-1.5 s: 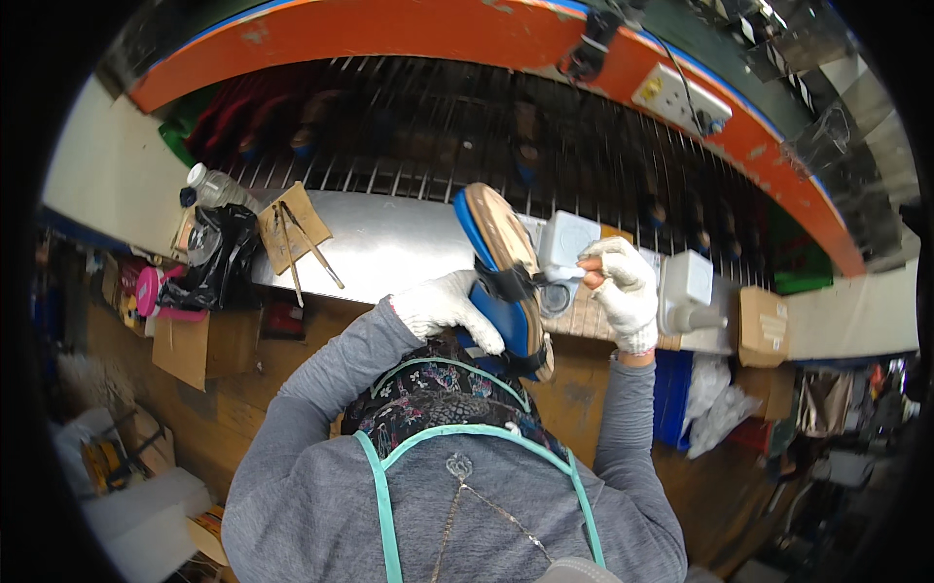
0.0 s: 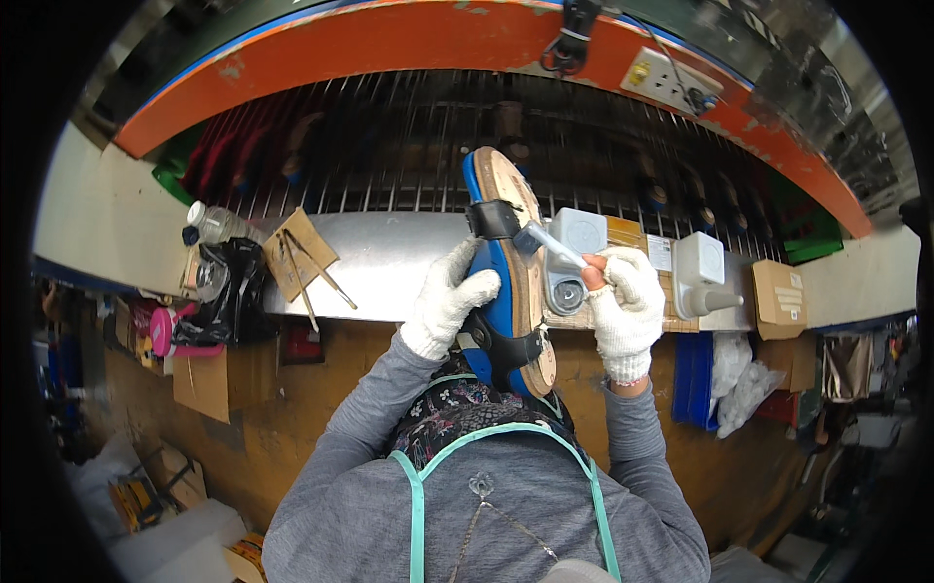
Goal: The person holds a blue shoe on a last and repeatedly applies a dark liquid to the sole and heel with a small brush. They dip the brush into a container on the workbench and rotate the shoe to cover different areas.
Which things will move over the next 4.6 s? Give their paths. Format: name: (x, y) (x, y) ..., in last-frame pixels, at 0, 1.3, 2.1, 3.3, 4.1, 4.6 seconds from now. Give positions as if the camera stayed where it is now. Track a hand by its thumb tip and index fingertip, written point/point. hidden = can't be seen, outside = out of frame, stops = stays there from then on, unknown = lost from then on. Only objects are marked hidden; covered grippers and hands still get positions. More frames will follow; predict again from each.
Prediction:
blue-lasted sandal with wide black straps: (508, 274) (498, 266) (501, 266) (475, 253) (483, 242) (454, 260)
small white-handled brush: (555, 246) (542, 204) (535, 248) (518, 243) (544, 283) (536, 316)
left hand: (493, 277)/(491, 240) (482, 259)/(485, 231) (472, 248)/(496, 233) (453, 241)/(467, 220) (460, 220)/(481, 199) (437, 230)/(437, 221)
right hand: (581, 276)/(585, 263) (573, 219)/(574, 209) (564, 275)/(565, 267) (554, 264)/(553, 249) (576, 285)/(579, 274) (567, 328)/(567, 318)

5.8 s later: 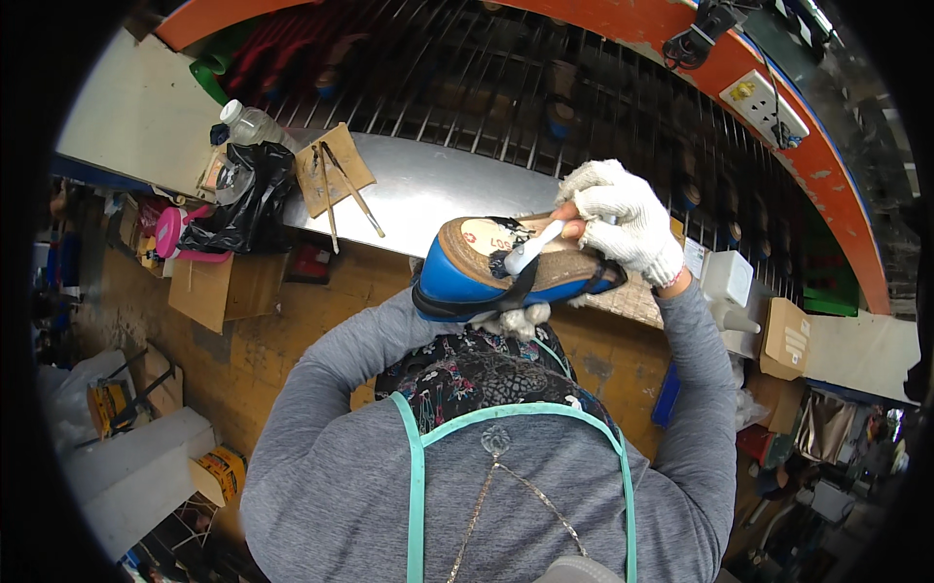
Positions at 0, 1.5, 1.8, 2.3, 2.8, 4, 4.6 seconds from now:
blue-lasted sandal with wide black straps: (504, 270) (439, 105) (416, 97) (422, 65) stops
blue-lasted sandal with braided black straps: (560, 101) (560, 101) (557, 114) (551, 137) (504, 200) (582, 229) (568, 229)
small white-handled brush: (533, 246) (562, 127) (569, 122) (582, 114) (609, 300) (643, 246) (646, 173)
left hand: (495, 206)/(550, 235) (406, 122)/(446, 136) (399, 100)/(416, 98) (464, 128)/(485, 161) (448, 196)/(487, 175) (568, 221)/(576, 207) (546, 228)/(567, 229)
right hand: (567, 240)/(565, 216) (565, 139)/(561, 151) (536, 112)/(554, 107) (558, 138)/(572, 147) (610, 324)/(616, 321) (657, 281)/(664, 271) (659, 214)/(674, 203)

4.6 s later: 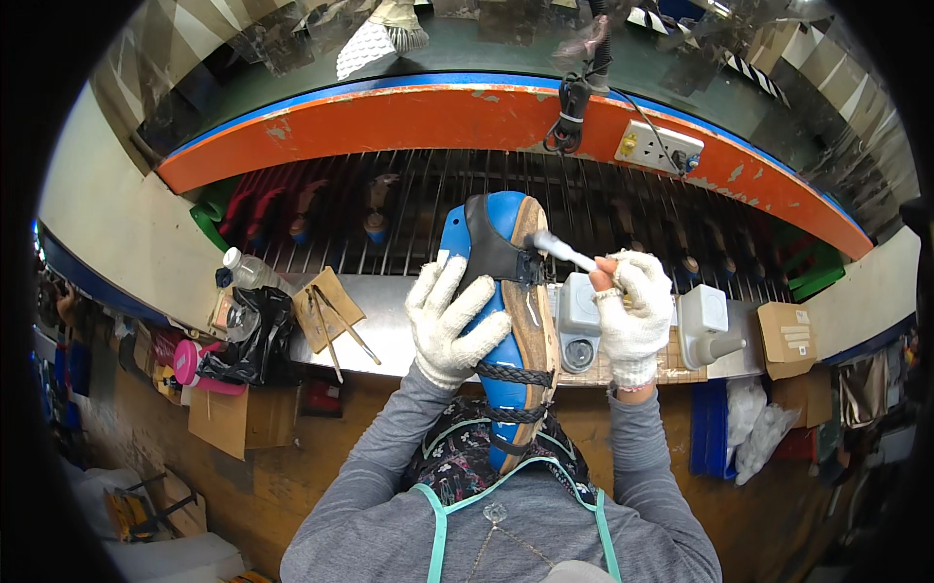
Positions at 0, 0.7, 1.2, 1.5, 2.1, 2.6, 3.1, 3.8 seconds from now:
blue-lasted sandal with braided black straps: (506, 321) (497, 301) (491, 303) (481, 299) (468, 289) (476, 296) (468, 292) (477, 297)
small white-handled brush: (566, 254) (563, 300) (550, 271) (543, 281) (544, 330) (554, 355) (540, 315) (546, 343)
left hand: (497, 326)/(507, 321) (486, 305)/(497, 302) (483, 310)/(498, 307) (474, 303)/(487, 301) (464, 293)/(468, 283) (477, 294)/(472, 272) (470, 293)/(463, 272) (475, 289)/(467, 260)
right hand: (589, 283)/(597, 269) (592, 314)/(591, 303) (590, 298)/(594, 281) (581, 298)/(586, 283) (574, 340)/(574, 328) (570, 380)/(564, 376) (568, 345)/(573, 337) (565, 369)/(564, 365)

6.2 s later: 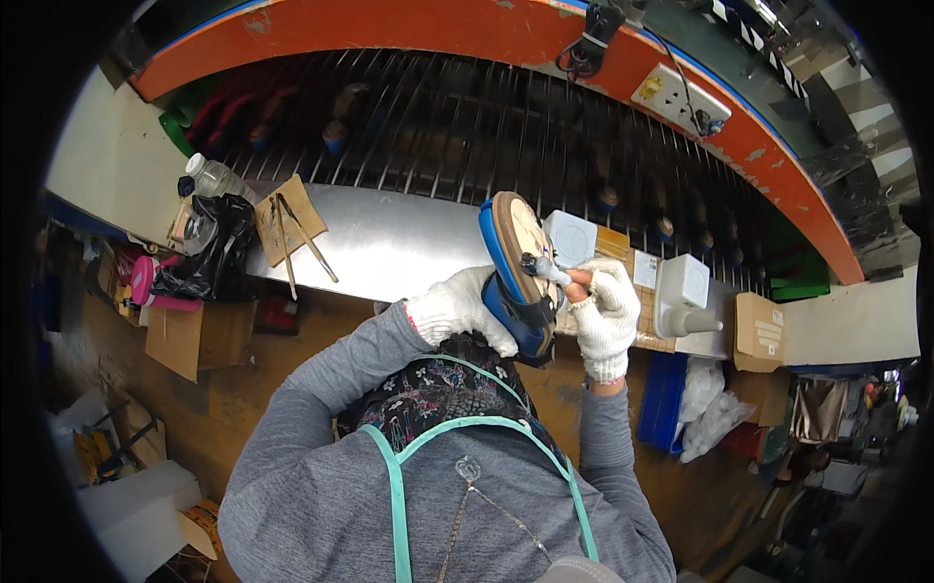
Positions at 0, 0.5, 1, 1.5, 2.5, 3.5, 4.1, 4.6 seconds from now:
blue-lasted sandal with braided black straps: (518, 277) (463, 257) (395, 261) (492, 244) (470, 243) (462, 249) (457, 246) (447, 228)
small white-handled brush: (552, 271) (569, 310) (559, 309) (570, 256) (509, 150) (503, 226) (496, 225) (499, 274)
left hand: (512, 354)/(532, 292) (462, 328)/(470, 266) (352, 235)/(420, 238) (466, 232)/(485, 210) (461, 249)/(456, 205) (433, 216)/(460, 213) (431, 211)/(455, 210) (421, 188)/(444, 189)
right hand: (565, 288)/(570, 276) (582, 331)/(584, 331) (570, 323)/(571, 325) (585, 286)/(594, 275) (539, 176)/(543, 167) (531, 253)/(534, 245) (523, 248)/(528, 238) (524, 291)/(533, 284)

